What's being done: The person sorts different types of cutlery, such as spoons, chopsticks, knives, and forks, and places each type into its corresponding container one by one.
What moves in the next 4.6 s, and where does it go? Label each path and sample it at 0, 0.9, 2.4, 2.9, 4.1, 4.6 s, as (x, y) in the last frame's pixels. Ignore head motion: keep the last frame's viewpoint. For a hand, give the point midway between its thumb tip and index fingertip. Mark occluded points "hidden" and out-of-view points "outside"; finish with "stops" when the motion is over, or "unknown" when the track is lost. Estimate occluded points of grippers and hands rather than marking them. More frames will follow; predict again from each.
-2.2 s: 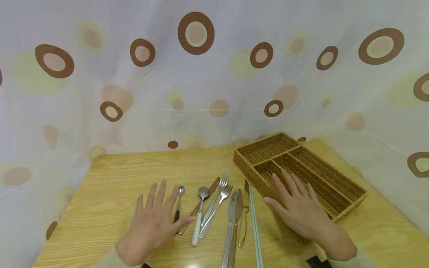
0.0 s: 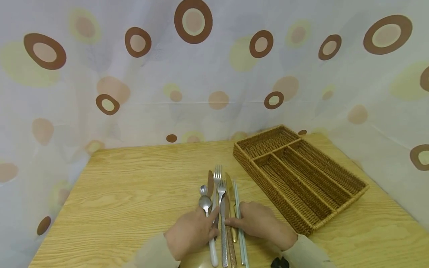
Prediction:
small black-handled spoon: (202, 201) (196, 221) (188, 222) (187, 225) (186, 232) (191, 222)
white-handled spoon: (210, 229) (198, 240) (188, 241) (186, 242) (169, 231) (170, 231)
copper table knife: (210, 203) (202, 218) (202, 226) (202, 226) (202, 226) (201, 222)
silver fork: (216, 198) (207, 210) stops
silver fork: (223, 211) (216, 228) (215, 232) stops
silver table knife: (224, 226) (222, 236) (221, 238) stops
copper table knife: (229, 227) (226, 236) stops
gold table knife: (232, 206) (229, 222) stops
pale blue chopstick: (241, 220) (238, 230) (238, 229) (238, 229) (238, 229) (234, 216)
pale blue chopstick: (239, 220) (236, 230) (236, 230) (236, 230) (236, 230) (232, 217)
left hand: (225, 216) (224, 244) (200, 226) (196, 225) (198, 218) (215, 243)
right hand: (237, 218) (236, 236) (284, 198) (284, 200) (271, 198) (223, 243)

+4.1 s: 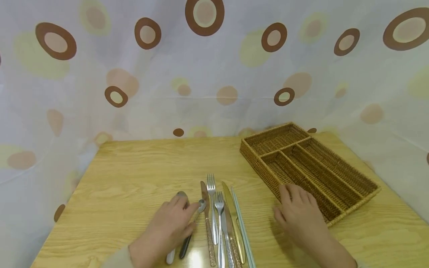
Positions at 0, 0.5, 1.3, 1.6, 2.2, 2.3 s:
small black-handled spoon: (192, 226) (196, 216) (190, 211) (187, 222) stops
copper table knife: (208, 221) (206, 217) (199, 219) (200, 223) stops
silver fork: (213, 208) (212, 209) (210, 214) (210, 219) stops
copper table knife: (231, 234) (230, 233) (240, 227) stops
gold table knife: (234, 220) (233, 216) (247, 211) stops
pale blue chopstick: (243, 226) (240, 213) (256, 225) stops
pale blue chopstick: (241, 226) (238, 213) (253, 225) stops
left hand: (204, 213) (220, 238) (226, 233) (249, 180) (259, 157) (259, 158)
right hand: (278, 196) (228, 239) (252, 217) (300, 206) (315, 211) (314, 211)

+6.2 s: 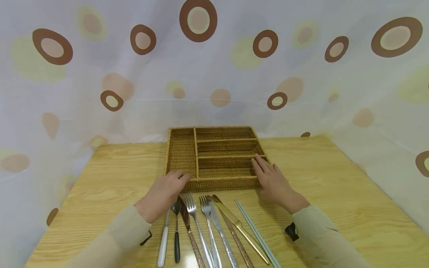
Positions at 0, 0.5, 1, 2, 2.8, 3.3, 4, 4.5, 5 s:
pale blue chopstick: (257, 232) (257, 232) (257, 232) (252, 234) (251, 232) (257, 234) (253, 219) (221, 173) (191, 149)
left hand: (190, 179) (186, 206) (177, 225) (205, 199) (178, 174) (178, 176) stops
right hand: (260, 172) (261, 172) (261, 171) (271, 248) (272, 248) (272, 245) (271, 227) (230, 170) (196, 153)

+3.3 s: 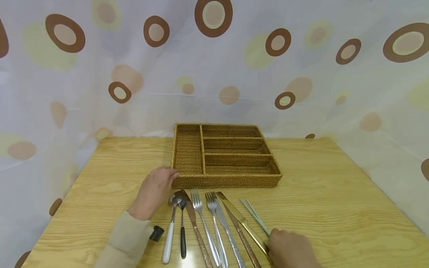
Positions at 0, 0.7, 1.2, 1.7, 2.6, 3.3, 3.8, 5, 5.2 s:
pale blue chopstick: (267, 232) (264, 216) (234, 169) (199, 145) (190, 149) (184, 154) stops
right hand: (277, 244) (278, 226) (238, 168) (203, 150) (194, 155) (192, 152) (242, 204) (287, 253) (287, 251)

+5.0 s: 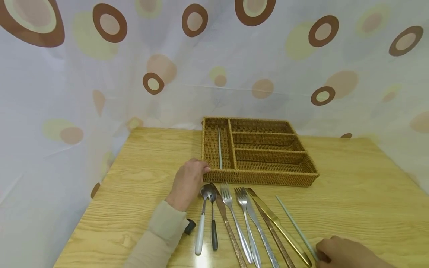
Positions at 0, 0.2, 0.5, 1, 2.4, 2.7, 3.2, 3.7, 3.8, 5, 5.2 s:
pale blue chopstick: (298, 230) (301, 230) (304, 225) (301, 198) (234, 154) (224, 148) (215, 148) stops
right hand: (323, 260) (324, 258) (325, 250) (312, 220) (240, 157) (226, 148) (219, 151) (215, 157) (215, 158) (256, 171) (273, 202)

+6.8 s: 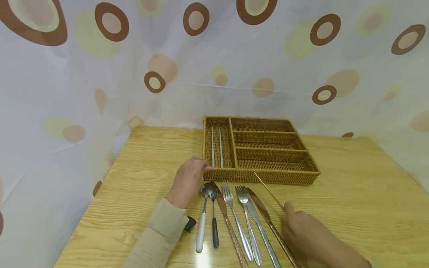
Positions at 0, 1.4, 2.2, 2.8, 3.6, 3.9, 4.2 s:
gold table knife: (284, 209) (277, 165) (277, 164) (273, 168) stops
right hand: (289, 218) (289, 174) (283, 168) (278, 168) (277, 165) stops

